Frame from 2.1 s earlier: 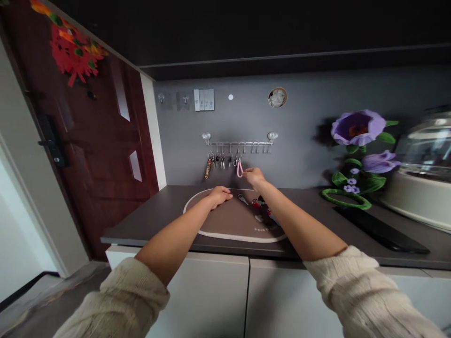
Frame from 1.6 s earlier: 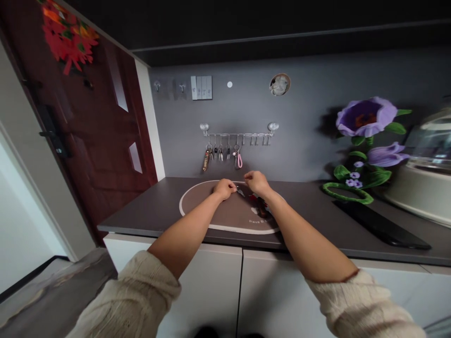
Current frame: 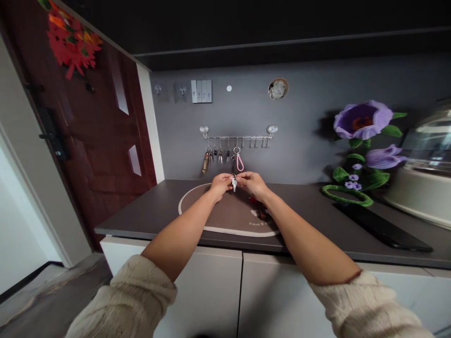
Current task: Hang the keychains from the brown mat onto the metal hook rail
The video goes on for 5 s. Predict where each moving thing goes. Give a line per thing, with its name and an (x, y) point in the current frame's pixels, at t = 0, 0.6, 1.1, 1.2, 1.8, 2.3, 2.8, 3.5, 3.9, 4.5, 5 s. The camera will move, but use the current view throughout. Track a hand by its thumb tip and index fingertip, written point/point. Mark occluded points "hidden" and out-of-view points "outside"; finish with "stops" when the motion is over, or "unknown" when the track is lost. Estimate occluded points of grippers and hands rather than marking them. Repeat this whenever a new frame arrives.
silver key on small ring: (234, 184) (238, 181) (241, 177) (241, 176) (247, 154) stops
left hand: (235, 176)/(234, 177) (238, 175)/(237, 176) (237, 175)/(237, 176) (237, 177)/(238, 178) (239, 184)/(240, 188) (238, 182)/(239, 187) (238, 182)/(239, 186) (237, 182)/(239, 185) (239, 183)/(240, 185) (247, 199)/(250, 196) (248, 198)/(249, 201)
right hand: (236, 178)/(236, 178) (239, 175)/(240, 177) (242, 172)/(244, 174) (243, 171)/(245, 173) (249, 151)/(249, 150) (247, 148)/(245, 147) (245, 152)/(245, 152) (247, 155)/(247, 153) (251, 155)/(252, 152) (259, 176)/(259, 174) (259, 183)/(258, 180)

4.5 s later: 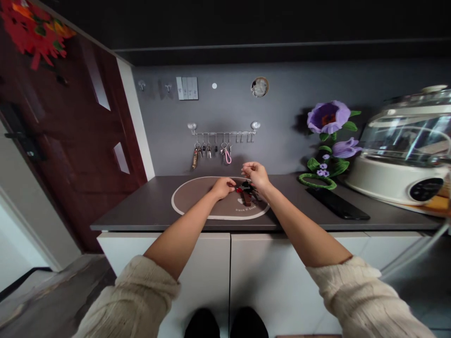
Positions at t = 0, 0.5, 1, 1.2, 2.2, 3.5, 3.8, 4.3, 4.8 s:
keychain with red strap: (239, 190) (239, 190) (235, 185) (231, 183) (229, 174) (238, 177) (235, 171) (236, 156) (236, 148)
left hand: (234, 190)/(237, 186) (236, 188)/(237, 191) (230, 177)/(232, 178) (228, 171)/(229, 173) (226, 166)/(226, 167) (237, 175)/(235, 174) (235, 172)/(233, 171) (230, 171)/(229, 175) (230, 176)/(230, 180)
right hand: (244, 168)/(244, 166) (245, 174)/(243, 172) (244, 174)/(241, 172) (243, 174)/(240, 172) (233, 175)/(232, 173) (239, 167)/(238, 168) (236, 161)/(235, 163) (237, 147)/(236, 148) (239, 138)/(237, 137)

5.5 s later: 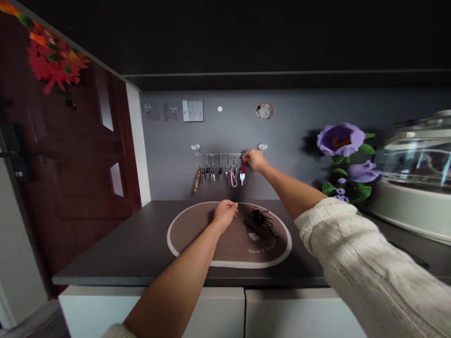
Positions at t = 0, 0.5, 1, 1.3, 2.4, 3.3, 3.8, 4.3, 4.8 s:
black keys with brown leather strap: (256, 223) (256, 223) (256, 223) (256, 223) (256, 223) (250, 211) stops
left hand: (237, 203)/(237, 208) (237, 204)/(237, 208) (237, 204)/(238, 207) (240, 206)/(239, 208) (248, 211)/(249, 215) (246, 196)/(247, 196) (251, 198)/(250, 198) (248, 200)/(250, 197) (244, 198)/(249, 198)

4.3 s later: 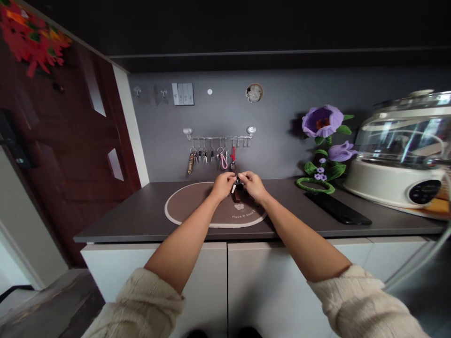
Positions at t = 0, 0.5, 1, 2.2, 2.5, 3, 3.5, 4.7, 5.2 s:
black keys with brown leather strap: (237, 187) (236, 187) (236, 184) (240, 162) (241, 157) (240, 157) stops
left hand: (235, 178)/(238, 176) (232, 177)/(237, 176) (233, 173)/(235, 171) (230, 174)/(233, 175) (229, 174)/(232, 177) (227, 175)/(230, 177) (226, 174)/(229, 176) (229, 176)/(232, 178) (236, 185)/(238, 186)

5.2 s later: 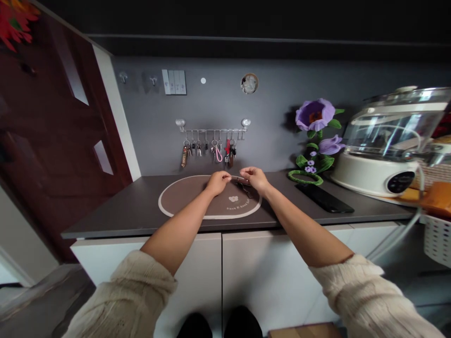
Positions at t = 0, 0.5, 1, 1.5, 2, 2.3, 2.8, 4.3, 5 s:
key ring with dark and silver keys: (247, 191) (242, 187) (241, 184) (242, 184) (240, 183) (240, 181) (239, 180) (237, 174) (241, 150)
right hand: (240, 173)/(241, 172) (237, 188)/(239, 183) (240, 185)/(240, 181) (239, 178)/(241, 175) (240, 176)/(239, 173) (240, 176)/(238, 173) (239, 175)/(236, 174) (241, 166)/(241, 169) (243, 140)/(244, 141)

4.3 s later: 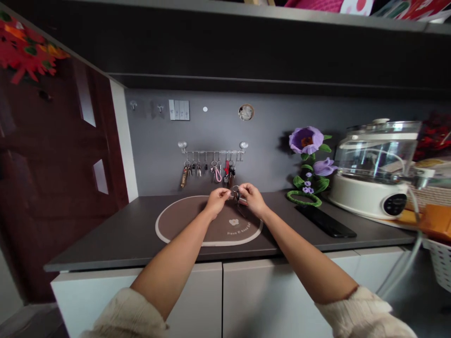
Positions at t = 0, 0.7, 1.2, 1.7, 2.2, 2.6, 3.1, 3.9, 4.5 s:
key ring with dark and silver keys: (236, 196) (239, 172) stops
right hand: (240, 188)/(240, 190) (241, 162)/(242, 163) (241, 159)/(240, 160) (241, 164)/(238, 164) (241, 165)/(240, 166) (242, 174)/(240, 174) (239, 200)/(239, 201) (241, 201)/(238, 202) (236, 198)/(234, 200)

